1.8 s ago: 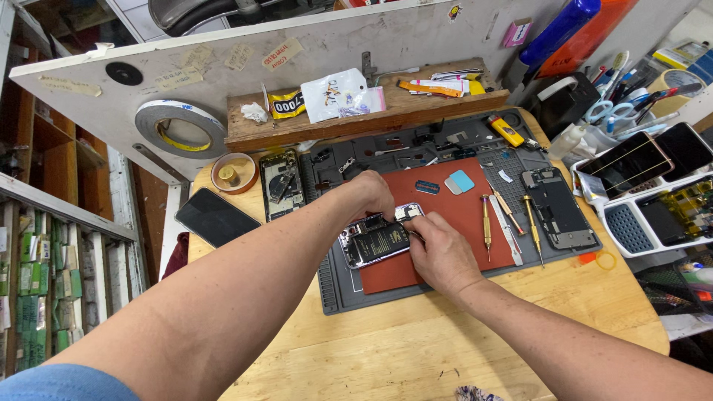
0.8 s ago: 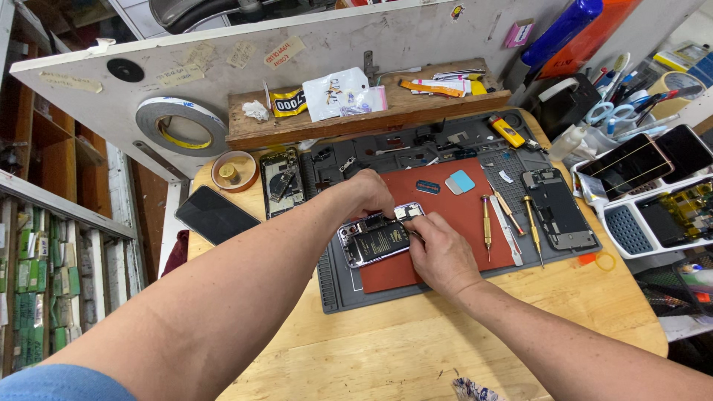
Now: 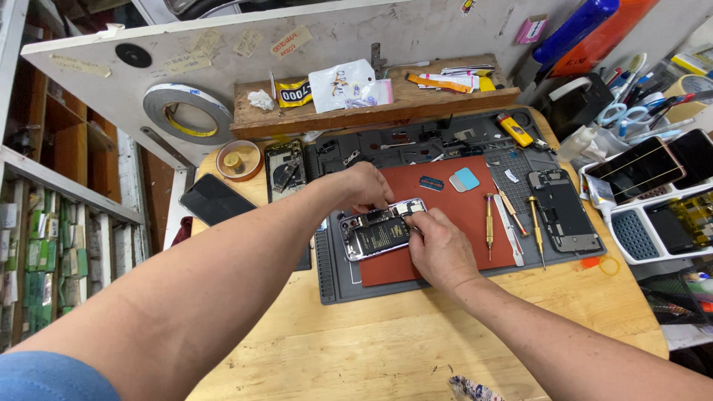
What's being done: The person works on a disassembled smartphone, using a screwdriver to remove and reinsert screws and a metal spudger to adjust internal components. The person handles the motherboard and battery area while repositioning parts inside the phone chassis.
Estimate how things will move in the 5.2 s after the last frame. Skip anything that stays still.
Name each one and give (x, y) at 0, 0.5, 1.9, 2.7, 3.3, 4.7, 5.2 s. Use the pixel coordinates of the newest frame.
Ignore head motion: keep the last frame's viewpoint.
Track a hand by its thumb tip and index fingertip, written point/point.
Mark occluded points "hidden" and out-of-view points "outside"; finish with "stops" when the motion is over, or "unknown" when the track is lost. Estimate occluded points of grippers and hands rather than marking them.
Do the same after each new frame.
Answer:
opened smartphone with white frame: (383, 231) (382, 228) (400, 224) (400, 224) (401, 224) (397, 217) (397, 219)
gold precision screwdriver: (537, 229) (537, 229) (537, 229) (532, 229) (529, 228) (431, 139) (423, 141)
thin metal spudger: (408, 224) (410, 224) (453, 205) (480, 198) (504, 217) stops
left hand: (387, 209)/(391, 205) (365, 188)/(365, 185) (402, 252)/(393, 205) (401, 256)/(394, 209) (392, 250)/(392, 207) (404, 244)/(381, 213) (385, 211)/(385, 211)
right hand: (413, 232)/(410, 223) (413, 229)/(411, 218) (451, 211)/(455, 202) (471, 210)/(490, 213) (528, 198)/(535, 197) (431, 137)/(434, 136) (422, 137)/(425, 137)

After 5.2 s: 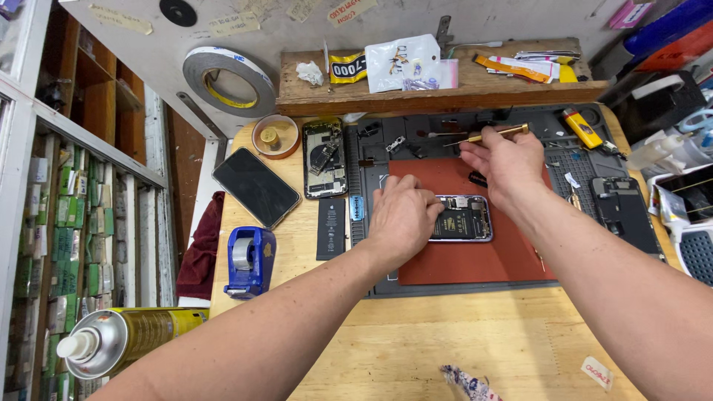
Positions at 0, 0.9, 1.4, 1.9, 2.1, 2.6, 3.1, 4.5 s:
gold precision screwdriver: (491, 135) (486, 180) (485, 178) (486, 176) (485, 176) (491, 171) (486, 166) (490, 172)
left hand: (439, 208)/(436, 207) (446, 212)/(437, 205) (440, 209)/(435, 205) (438, 210)/(435, 206) (439, 211)/(436, 206) (447, 223)/(436, 207) (451, 256)/(437, 210) (446, 217)/(438, 209)
right hand: (485, 130)/(488, 129) (473, 174)/(510, 158) (474, 174)/(509, 155) (476, 174)/(508, 150) (475, 174)/(506, 148) (483, 166)/(515, 140) (478, 165)/(499, 127) (482, 172)/(505, 137)

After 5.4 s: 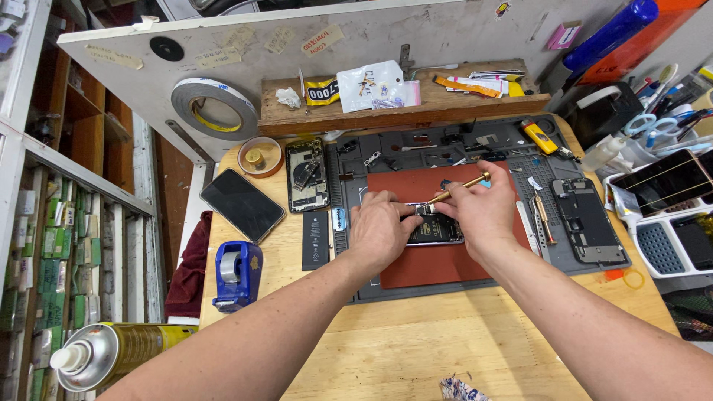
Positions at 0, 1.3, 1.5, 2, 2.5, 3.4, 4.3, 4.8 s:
gold precision screwdriver: (460, 187) (452, 184) (453, 183) (452, 184) (459, 178) (448, 178) stops
left hand: (419, 222)/(412, 213) (414, 218)/(411, 214) (413, 218)/(410, 215) (413, 218)/(410, 215) (421, 227)/(412, 214) (430, 251)/(414, 215) stops
right hand: (450, 184)/(475, 163) (448, 181)/(468, 152) (449, 182)/(468, 152) (449, 183)/(467, 153) (455, 178)/(475, 145) (446, 179)/(456, 149) stops

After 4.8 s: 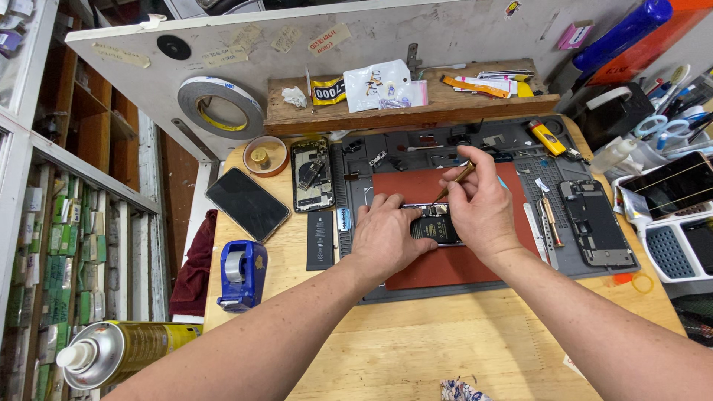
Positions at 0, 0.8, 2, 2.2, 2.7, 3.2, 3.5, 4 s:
gold precision screwdriver: (456, 179) (455, 180) (442, 180) (445, 179) (448, 180) (448, 181) (438, 181) hidden
right hand: (453, 182)/(461, 152) (452, 183)/(459, 151) (438, 189)/(440, 158) (439, 188)/(440, 158) (441, 189)/(443, 155) (441, 188)/(444, 155) (435, 190)/(435, 161) (436, 190)/(430, 166)

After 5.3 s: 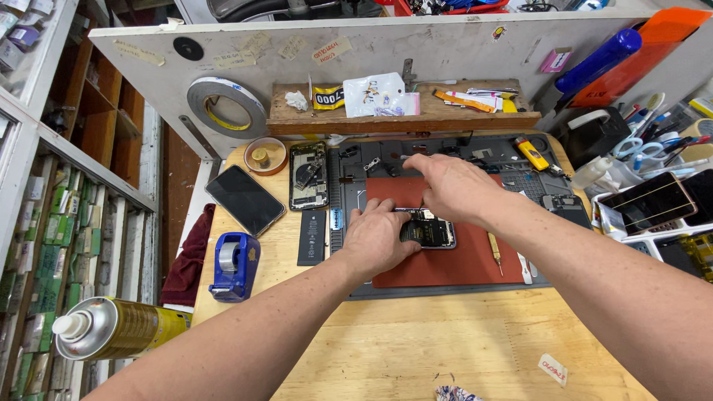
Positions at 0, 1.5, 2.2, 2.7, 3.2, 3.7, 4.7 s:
opened smartphone with white frame: (418, 229) (430, 239) (418, 255) (419, 245) stops
gold precision screwdriver: hidden hidden (467, 252) (558, 227) (554, 220) (556, 225) (561, 237)
thin metal spudger: (534, 239) (534, 239) (534, 239) (534, 239) (534, 239) (542, 217) (443, 231)
left hand: (417, 252)/(408, 223) (404, 261)/(407, 263) (410, 255)/(412, 259) (416, 251)/(392, 234) (416, 252)/(387, 221) (425, 224)/(418, 214) (422, 216)/(414, 218)
right hand: (429, 193)/(408, 166) (458, 268)/(449, 205) (441, 262)/(450, 247) (543, 229)/(555, 201) (545, 223)/(555, 200) (539, 225)/(544, 220) (444, 236)/(439, 227)

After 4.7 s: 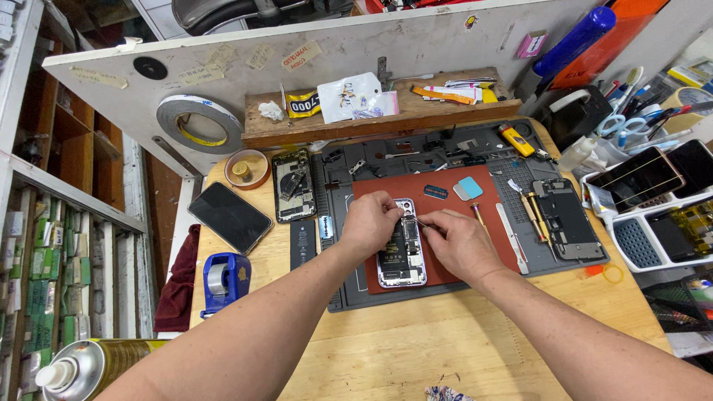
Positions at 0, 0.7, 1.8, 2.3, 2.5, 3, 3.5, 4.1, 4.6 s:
thin metal spudger: (423, 225) (421, 224) (422, 225) (421, 225) (422, 225) (423, 224) (415, 214) stops
left hand: (402, 211)/(395, 214) (402, 211)/(395, 215) (403, 214)/(394, 215) (403, 214)/(394, 215) (403, 215)/(394, 215) (405, 216)/(395, 214) (407, 237)/(409, 228) (409, 241)/(405, 241) (409, 241)/(406, 239)
right hand: (425, 230)/(421, 221) (424, 229)/(420, 223) (427, 230)/(423, 224) (427, 231)/(425, 224) (428, 231)/(425, 225) (428, 229)/(426, 222) (421, 213)/(420, 209) stops

